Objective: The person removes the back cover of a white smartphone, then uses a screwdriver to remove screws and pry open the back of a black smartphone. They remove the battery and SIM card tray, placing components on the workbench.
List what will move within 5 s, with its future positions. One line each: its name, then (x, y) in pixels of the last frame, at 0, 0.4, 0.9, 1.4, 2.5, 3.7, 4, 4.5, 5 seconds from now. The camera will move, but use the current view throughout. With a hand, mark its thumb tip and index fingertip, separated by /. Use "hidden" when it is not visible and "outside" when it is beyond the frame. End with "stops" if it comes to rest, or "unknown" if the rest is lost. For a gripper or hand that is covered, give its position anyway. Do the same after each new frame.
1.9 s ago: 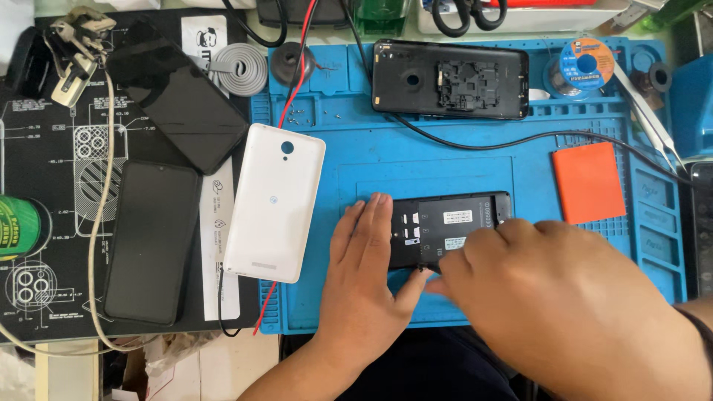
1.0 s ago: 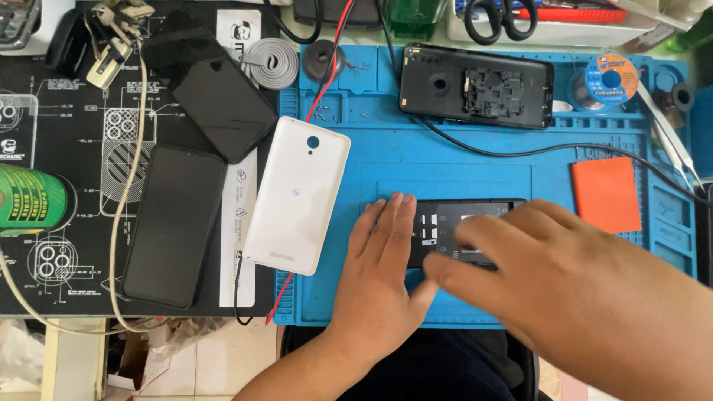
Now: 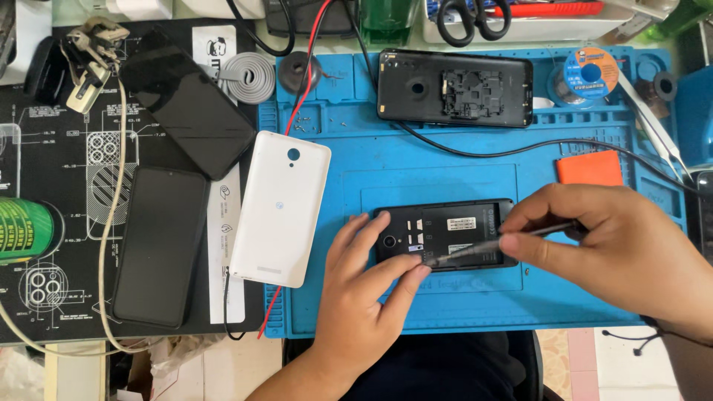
precision screwdriver: (507, 239) (510, 243) (470, 244) hidden hidden hidden hidden hidden hidden
black smartphone without back cover: (444, 236) (449, 237) (443, 236) (413, 239) (428, 244) (419, 247) (441, 246) stops
left hand: (423, 273)/(414, 258) (442, 287)/(406, 221) (430, 276)/(390, 209) (422, 280)/(388, 213) (431, 282)/(390, 213) (435, 278)/(390, 206) (432, 280)/(389, 212) stops
right hand: (515, 247)/(514, 233) (492, 252)/(509, 242) (472, 255)/(495, 246) (475, 267)/(488, 265) (495, 284)/(464, 269) (457, 217)/(472, 212) (478, 211)/(490, 210) (444, 205)/(439, 188) (474, 219)/(422, 189)

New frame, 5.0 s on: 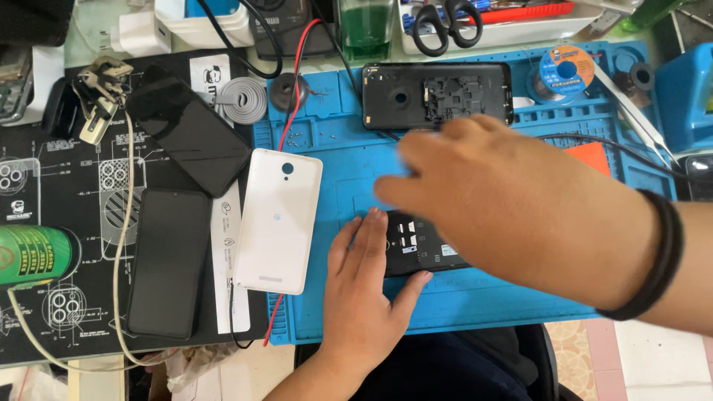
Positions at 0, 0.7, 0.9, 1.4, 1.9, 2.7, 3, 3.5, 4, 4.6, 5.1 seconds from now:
precision screwdriver: hidden (484, 200) (482, 221) (483, 242) (448, 209) hidden hidden hidden (387, 206) (464, 223) (437, 265)
black smartphone without back cover: (428, 244) (444, 237) (444, 235) (446, 234) (431, 239) (375, 266) (393, 251) (391, 255) (424, 244) (441, 239) (423, 235)
left hand: (424, 278)/(377, 212) (421, 268)/(377, 218) (411, 261)/(396, 244) (414, 266)/(402, 247) (430, 275)/(334, 210) (420, 269)/(332, 203) (425, 270)/(325, 205) (426, 271)/(328, 207) (422, 273)/(327, 213) (392, 260)/(389, 240) (420, 280)/(344, 212)
right hand: (452, 210)/(400, 186) (496, 218)/(486, 190) (504, 233)/(492, 212) (491, 261)/(485, 238) (431, 214)/(441, 200) (398, 226)/(398, 217) (389, 211)/(359, 178) (389, 232)/(355, 198) (411, 219)/(399, 207) (470, 228)/(469, 219) (426, 279)/(433, 263)

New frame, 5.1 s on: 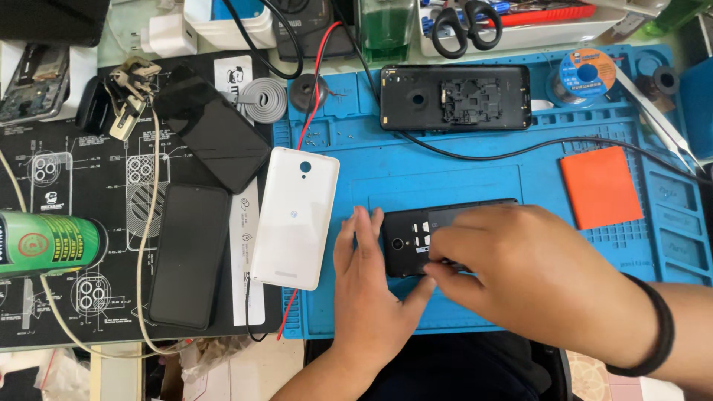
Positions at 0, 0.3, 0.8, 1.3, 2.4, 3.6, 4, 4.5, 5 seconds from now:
precision screwdriver: (448, 263) hidden hidden hidden hidden (473, 177) (457, 172) stops
black smartphone without back cover: (435, 234) (436, 222) (439, 221) (456, 217) (419, 240) (464, 238) (448, 236) (445, 230) (442, 225)
left hand: (431, 278)/(357, 208) (424, 279)/(347, 208) (425, 277)/(339, 210) (422, 274)/(336, 213) (427, 278)/(349, 208) (453, 281)/(390, 211) (439, 274)/(382, 208) (437, 271)/(382, 203) (431, 265)/(377, 199)
right hand: (436, 276)/(444, 260) (424, 285)/(445, 276) (416, 295)/(417, 283) (400, 286)/(348, 251) (452, 282)/(430, 265) (499, 190)/(486, 171) (531, 211)/(494, 209) (431, 238)/(454, 196) (425, 226)/(429, 198)

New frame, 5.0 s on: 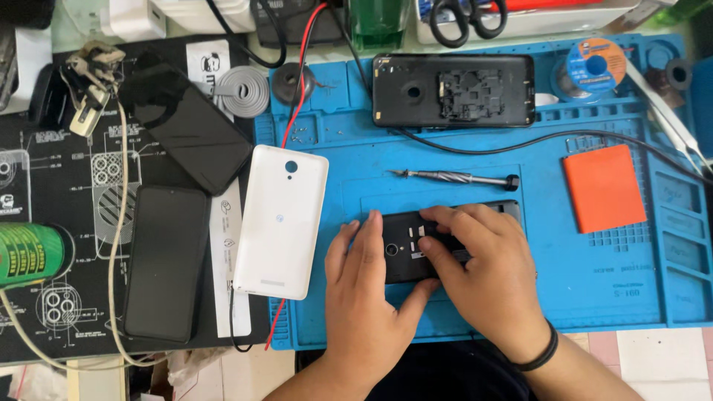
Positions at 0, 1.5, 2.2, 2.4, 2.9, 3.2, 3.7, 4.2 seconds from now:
black smartphone without back cover: (443, 242) (435, 245) (450, 252) (452, 251) (445, 257) (458, 252) (462, 248) (463, 246)
small white SIM card: (417, 231) hidden (436, 229) (437, 229) (442, 233) (445, 235) stops
small white SIM card: (414, 246) hidden hidden hidden hidden (436, 248) (443, 246) (449, 245)
left hand: (431, 282)/(373, 214) (444, 282)/(379, 209) (446, 285)/(379, 212) (445, 283)/(378, 210) (443, 288)/(377, 218) (452, 291)/(386, 219) (456, 288)/(391, 218) (453, 286)/(388, 213)
right hand: (424, 242)/(429, 212) (459, 248)/(432, 236) (464, 255)/(434, 248) (465, 255)/(429, 251) (458, 278)/(419, 247) (474, 281)/(442, 251) (478, 278)/(457, 248) (474, 269)/(450, 234)

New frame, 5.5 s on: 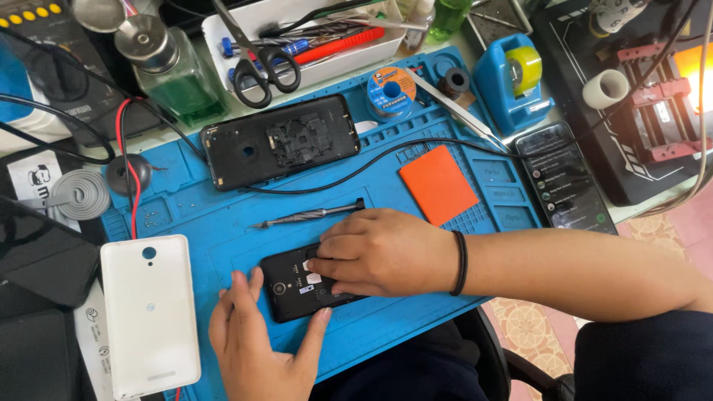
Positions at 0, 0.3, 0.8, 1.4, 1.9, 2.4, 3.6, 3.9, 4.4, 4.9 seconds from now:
black smartphone without back cover: (316, 278) (317, 284) (320, 279) (318, 279) (318, 278) (319, 284) (299, 297) (302, 295) (300, 291) (291, 295)
small white SIM card: (309, 265) (312, 265) (316, 266) (322, 266) (321, 264) hidden (245, 212) stops
small white SIM card: (314, 278) (314, 278) (314, 278) (315, 279) (341, 273) (341, 273) (341, 273) (342, 273) (339, 278) (333, 280)
left hand: (323, 314)/(236, 272) (325, 314)/(237, 272) (322, 313)/(235, 274) (322, 318)/(237, 275) (320, 317)/(237, 275) (320, 322)/(236, 280) (308, 330)/(217, 287) (313, 328)/(223, 284) (311, 328)/(223, 283) (306, 328)/(217, 283)
right hand: (342, 297)/(311, 267) (344, 298)/(309, 272) (345, 289)/(329, 270) (340, 296)/(305, 287) (348, 275)/(314, 268) (348, 274)/(333, 266) (305, 274)/(287, 265) (342, 290)/(324, 279) (334, 296)/(332, 283) (322, 294)/(318, 281)

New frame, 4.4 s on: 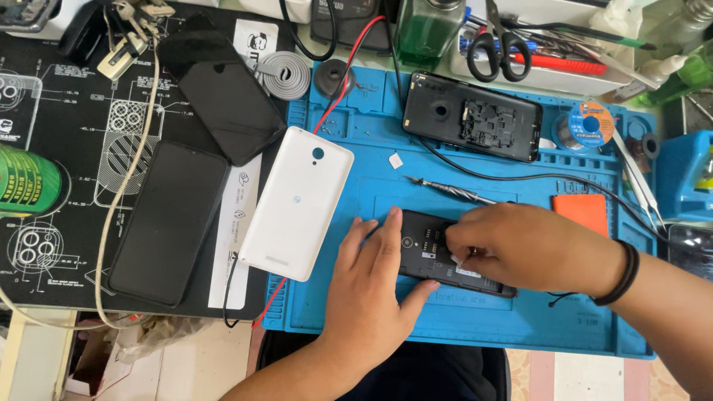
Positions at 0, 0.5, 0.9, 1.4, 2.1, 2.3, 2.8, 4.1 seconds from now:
small white SIM card: (458, 260) (454, 258) (448, 252) (449, 247) (450, 248) (451, 249) hidden (456, 256)
right hand: (461, 272)/(464, 260) (454, 264)/(455, 252) (459, 263)/(452, 248) (454, 293)/(450, 254) (462, 300)/(456, 257) (456, 310)/(453, 257) (474, 279)/(456, 257) (467, 265)/(464, 252)

